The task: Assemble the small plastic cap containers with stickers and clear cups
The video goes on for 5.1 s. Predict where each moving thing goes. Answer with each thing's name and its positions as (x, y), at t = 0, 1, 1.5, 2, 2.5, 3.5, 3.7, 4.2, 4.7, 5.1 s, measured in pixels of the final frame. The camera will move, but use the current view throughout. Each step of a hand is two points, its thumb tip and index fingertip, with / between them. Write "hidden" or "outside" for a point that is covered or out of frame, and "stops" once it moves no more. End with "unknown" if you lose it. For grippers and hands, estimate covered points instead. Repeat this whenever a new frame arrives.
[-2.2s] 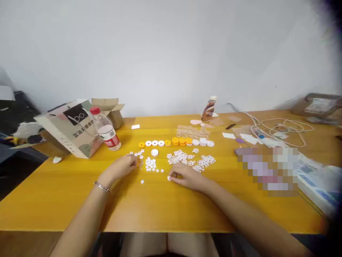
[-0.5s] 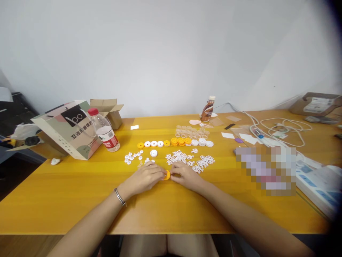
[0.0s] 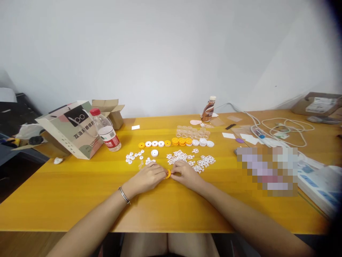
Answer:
left hand: (163, 176)/(165, 178) (165, 179)/(169, 178) (161, 173)/(164, 173) (144, 168)/(146, 168) (142, 181)/(142, 181) (142, 161)/(142, 163) (142, 160)/(141, 163) (141, 161)/(140, 165) (145, 162)/(145, 162) (166, 175)/(166, 175)
right hand: (170, 175)/(171, 176) (171, 179)/(169, 176) (170, 176)/(168, 175) (168, 177)/(166, 169) (170, 177)/(167, 172) (172, 179)/(168, 174) stops

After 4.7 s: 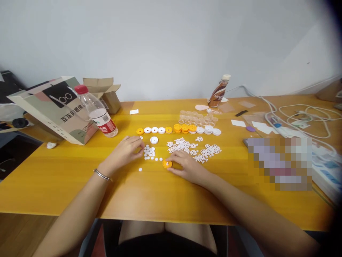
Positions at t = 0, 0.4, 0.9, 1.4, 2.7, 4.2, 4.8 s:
orange plastic disc: (167, 163) (168, 165) (169, 165) (168, 166) (168, 166) (166, 152) (167, 154)
small white plastic peg: (167, 163) hidden hidden hidden hidden (166, 152) (167, 154)
left hand: (143, 150)/(143, 150) (166, 164)/(166, 164) (167, 167)/(167, 167) (166, 168)/(166, 168) (166, 166)/(165, 166) (145, 159)/(146, 157) (145, 158)/(146, 160)
right hand: (171, 168)/(167, 164) (169, 169)/(167, 165) (169, 169)/(167, 165) (168, 170)/(166, 165) (168, 169)/(167, 166) (166, 156)/(164, 147) (168, 160)/(165, 148)

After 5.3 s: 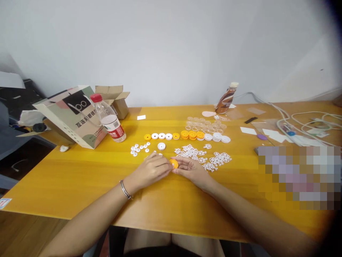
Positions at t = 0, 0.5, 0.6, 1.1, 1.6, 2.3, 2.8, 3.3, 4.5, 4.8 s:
orange plastic disc: (174, 164) (175, 164) (176, 163) (177, 164) (175, 166) (173, 172) (172, 173) (172, 172) (183, 156) (182, 156)
left hand: (170, 170)/(173, 169) (165, 166)/(172, 166) (161, 160)/(165, 161) (157, 165)/(157, 165) (157, 164)/(158, 165) (169, 166)/(173, 166) (171, 169)/(172, 169) (170, 168)/(171, 168) (157, 147)/(160, 146) (165, 150)/(164, 145)
right hand: (175, 171)/(171, 159) (175, 168)/(173, 159) (176, 167)/(174, 158) (177, 166)/(175, 159) (175, 170)/(172, 160) (173, 174)/(174, 165) (172, 174)/(173, 169) (172, 174)/(173, 169) (182, 161)/(183, 152) (182, 161)/(184, 151)

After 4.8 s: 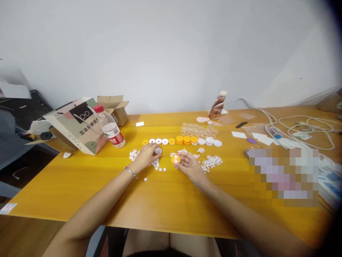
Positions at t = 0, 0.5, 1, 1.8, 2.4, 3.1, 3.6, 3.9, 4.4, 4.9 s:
orange plastic disc: (176, 159) (173, 161) (174, 164) (173, 168) hidden hidden hidden hidden hidden hidden
white round plastic cap: (158, 151) (166, 154) (170, 164) (169, 166) (167, 169) (170, 182) stops
white perforated plastic wheel: (201, 150) (201, 150) (201, 150) (201, 150) (201, 150) (200, 151) (193, 148) (179, 154) (174, 157) (172, 158)
left hand: (161, 154)/(161, 150) (164, 159)/(167, 150) (172, 170)/(174, 159) (169, 171)/(172, 163) (167, 175)/(171, 165) (174, 188)/(179, 175) (174, 168)/(175, 165) (174, 168)/(172, 167) (168, 162)/(170, 154) (168, 161)/(171, 157)
right hand: (175, 164)/(178, 155) (174, 166)/(175, 157) (172, 169)/(171, 159) (171, 172)/(171, 166) (169, 176)/(171, 165) (199, 151)/(197, 150) (190, 148)/(194, 147) (181, 156)/(183, 154) (176, 163)/(176, 157) (174, 165)/(175, 160)

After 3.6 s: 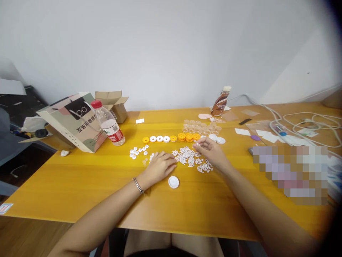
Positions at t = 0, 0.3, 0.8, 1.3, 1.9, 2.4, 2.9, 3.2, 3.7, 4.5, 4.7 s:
white perforated plastic wheel: (196, 146) (182, 152) (177, 155) (175, 157) (174, 161) (173, 162) (172, 163) (179, 160) (184, 151) (177, 158) (176, 158)
left hand: (176, 166)/(178, 163) (176, 167)/(174, 165) (170, 161)/(173, 152) (171, 159)/(174, 155) (170, 164)/(177, 155) (170, 164)/(177, 158) (171, 165)/(176, 162) (172, 163)/(176, 155) (177, 154)/(178, 154) (174, 159)/(177, 154) (174, 159)/(176, 155)
right hand: (194, 145)/(198, 145) (185, 154)/(186, 153) (178, 162)/(178, 155) (177, 164)/(178, 159) (177, 162)/(176, 161) (177, 164)/(175, 161) (177, 164)/(177, 165) (182, 160)/(181, 155) (185, 154)/(185, 151) (180, 159)/(177, 154) (180, 159)/(176, 156)

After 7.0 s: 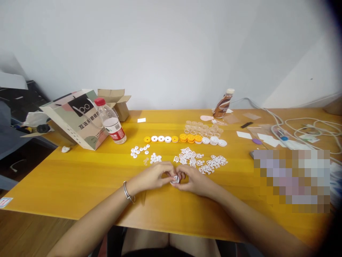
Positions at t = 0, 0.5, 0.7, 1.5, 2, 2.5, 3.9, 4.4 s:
white round plastic cap: (175, 180) (179, 168) (179, 166) (181, 160) (181, 163) (180, 168) (176, 170) (177, 171)
white perforated plastic wheel: (175, 178) (179, 165) (179, 163) (180, 157) hidden hidden hidden hidden
clear plastic cup: (188, 131) (188, 131) (188, 131) (173, 144) (174, 159) (171, 164) (167, 163) (168, 163)
left hand: (176, 181)/(176, 182) (179, 154)/(179, 153) (183, 133)/(182, 130) (171, 144)/(172, 138) (176, 162)/(177, 153) (177, 164)/(170, 166) (176, 164)/(171, 160) (177, 164)/(171, 159)
right hand: (177, 184)/(178, 181) (176, 175)/(177, 167) (177, 173)/(179, 164) (179, 166)/(176, 156) (178, 167)/(174, 158) (177, 172)/(175, 168) (175, 173)/(174, 174) (175, 174)/(172, 171)

